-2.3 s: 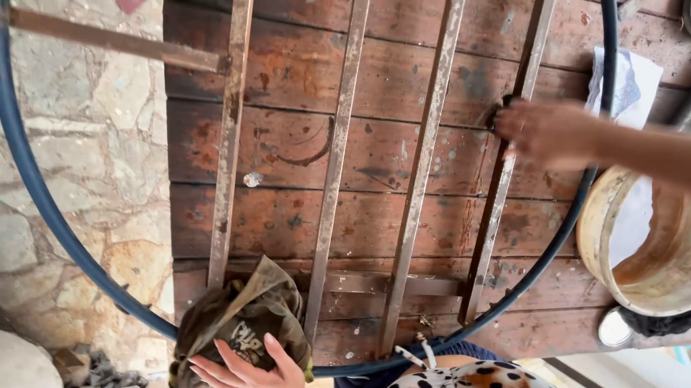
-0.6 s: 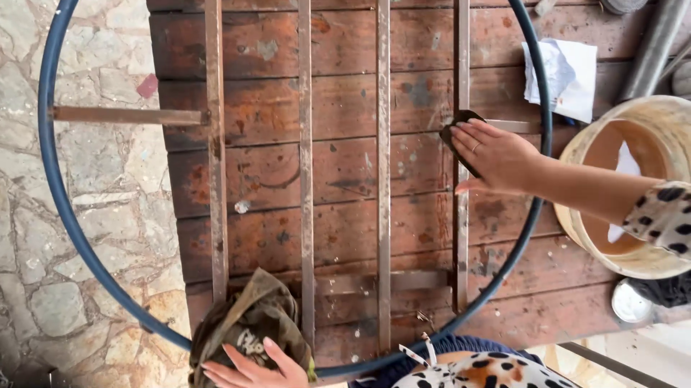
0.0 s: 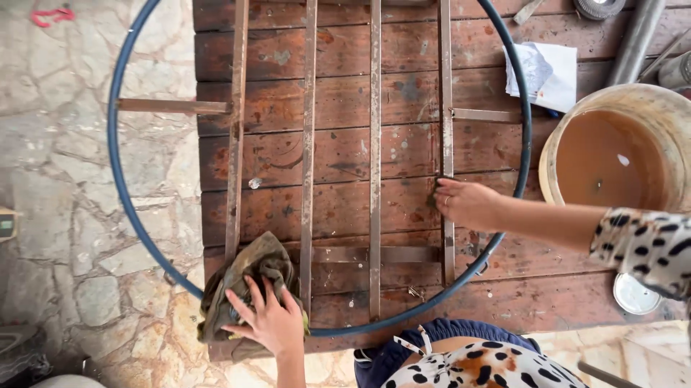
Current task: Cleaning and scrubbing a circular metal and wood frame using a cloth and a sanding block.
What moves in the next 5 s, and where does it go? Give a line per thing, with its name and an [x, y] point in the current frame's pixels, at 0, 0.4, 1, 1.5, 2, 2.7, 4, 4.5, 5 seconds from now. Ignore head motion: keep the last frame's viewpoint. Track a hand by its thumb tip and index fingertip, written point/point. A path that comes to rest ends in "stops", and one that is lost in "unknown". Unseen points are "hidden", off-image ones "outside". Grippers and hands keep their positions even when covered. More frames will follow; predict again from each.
olive green cloth: [253, 289] [296, 320] [375, 226] [405, 248] [384, 217] [413, 251] [406, 208] [423, 249] [417, 240]
black sandpaper piece: [441, 192] [471, 207] [671, 256] [660, 232] [661, 214] [681, 216] outside outside [627, 184]
left hand: [286, 285]/[266, 279] [261, 379]/[264, 335] [431, 176]/[418, 172] [466, 255]/[442, 234] [437, 157]/[433, 154] [468, 259]/[443, 240] [442, 158]/[446, 127] [464, 261]/[446, 232] [475, 249]/[439, 222]
right hand: [460, 215]/[434, 205] [469, 221]/[454, 201] [674, 279]/[683, 246] [666, 254]/[666, 221] [668, 230]/[669, 205] [688, 234]/[688, 207] outside outside [593, 204]/[620, 174]

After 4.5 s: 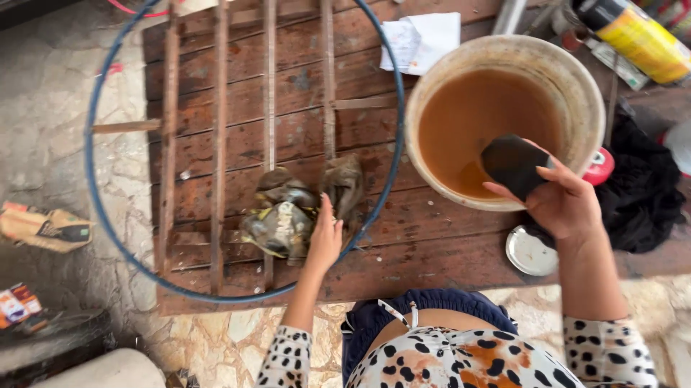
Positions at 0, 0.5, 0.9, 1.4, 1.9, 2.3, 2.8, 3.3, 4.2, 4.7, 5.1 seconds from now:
olive green cloth: [300, 211] [300, 205] [295, 206] [304, 142] [308, 74] [304, 77] [307, 128] [298, 191] [156, 343] [210, 281] [202, 269]
black sandpaper piece: [514, 165] [519, 135] [514, 158] [505, 155] [497, 161] [497, 163] [500, 158] [502, 131] [484, 130] [387, 172] [281, 202]
left hand: [341, 220]/[325, 196] [353, 210]/[321, 188] [328, 186]/[320, 171] [329, 85]/[332, 79] [346, 29]/[334, 10] [337, 42]/[331, 12] [340, 124]/[333, 99] [301, 200]/[305, 206] [99, 366]/[93, 360] [199, 265]/[192, 253] [201, 269]/[195, 259]
right hand: [542, 173]/[521, 141] [488, 160]/[515, 126] [498, 181]/[510, 178] [497, 182]/[507, 186] [497, 177]/[507, 173] [497, 175]/[505, 170] [500, 165]/[510, 157] [525, 133]/[528, 139] [496, 117]/[505, 117] [398, 165]/[410, 161] [273, 198]/[284, 198]

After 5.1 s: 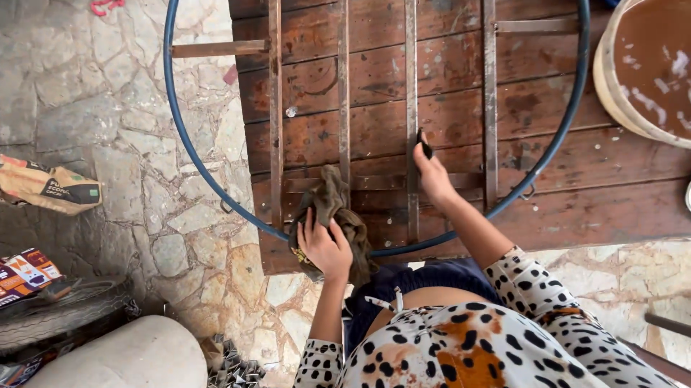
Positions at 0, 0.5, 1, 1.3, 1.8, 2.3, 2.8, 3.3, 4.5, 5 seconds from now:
black sandpaper piece: [422, 144] [418, 145] [423, 103] [424, 92] [425, 129] [418, 73] [420, 116] [418, 121] [417, 135] [423, 147]
left hand: [332, 221]/[322, 209] [331, 224]/[322, 213] [324, 226]/[319, 217] [325, 226]/[321, 222] [331, 225]/[326, 227] [329, 229]/[325, 233] [330, 221]/[328, 227] [331, 218]/[328, 219] stops
right hand: [422, 138]/[418, 141] [410, 145]/[423, 126] [411, 105]/[427, 83] [410, 96]/[426, 73] [405, 91]/[424, 64] [407, 79]/[425, 56] [410, 118]/[423, 92] [411, 122]/[424, 98] [411, 138]/[424, 114] [422, 145]/[426, 130]

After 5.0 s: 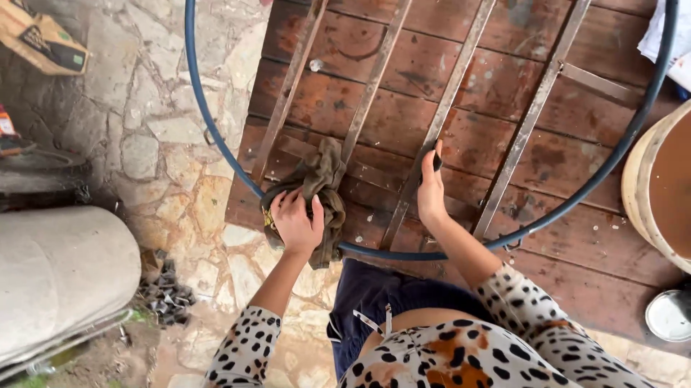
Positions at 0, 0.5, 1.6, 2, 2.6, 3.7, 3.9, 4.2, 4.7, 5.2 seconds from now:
black sandpaper piece: [432, 160] [431, 157] [428, 168] [432, 161] [428, 165] [428, 183] [424, 182] [423, 168] [402, 192] [411, 180]
right hand: [433, 157]/[443, 143] [428, 154]/[444, 142] [434, 158]/[439, 158] [436, 158]/[428, 162] [442, 140]/[431, 149] [438, 171]/[434, 180] [428, 170]/[431, 181] [427, 156]/[422, 162] [395, 171]/[407, 170] [406, 186]/[420, 166]

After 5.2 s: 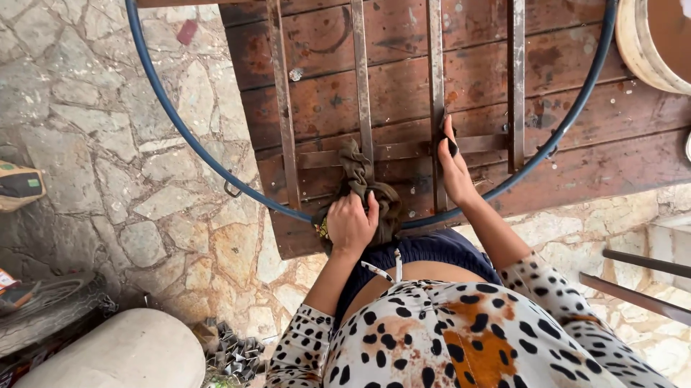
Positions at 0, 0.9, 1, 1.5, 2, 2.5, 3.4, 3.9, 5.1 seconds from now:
black sandpaper piece: [447, 138] [456, 167] [449, 153] [458, 192] [455, 187] [458, 181] [463, 196] [457, 184] [458, 122]
right hand: [447, 146]/[448, 121] [452, 170]/[450, 148] [448, 160]/[454, 136] [454, 165]/[444, 182] [450, 159]/[442, 174] [455, 155]/[445, 172] [457, 171]/[447, 186] [462, 158]/[448, 172] [450, 117]/[446, 110]

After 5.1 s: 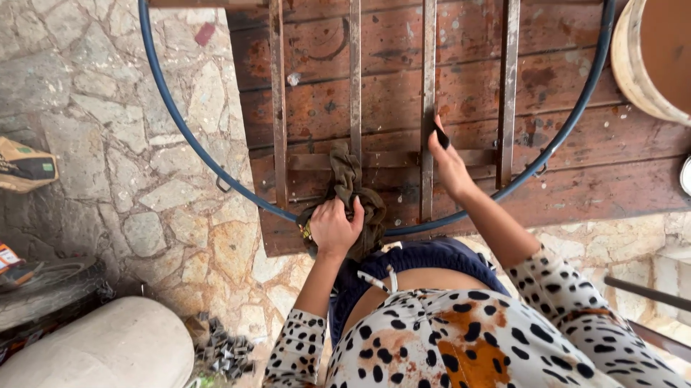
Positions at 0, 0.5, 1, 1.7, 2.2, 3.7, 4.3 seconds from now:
black sandpaper piece: [439, 134] [431, 152] [431, 131] [434, 114] [432, 100] [434, 99] outside
right hand: [431, 128]/[430, 121] [424, 172]/[433, 141] [423, 156]/[435, 128] [428, 127]/[438, 107] [422, 108]/[438, 90] [425, 126]/[439, 97] outside

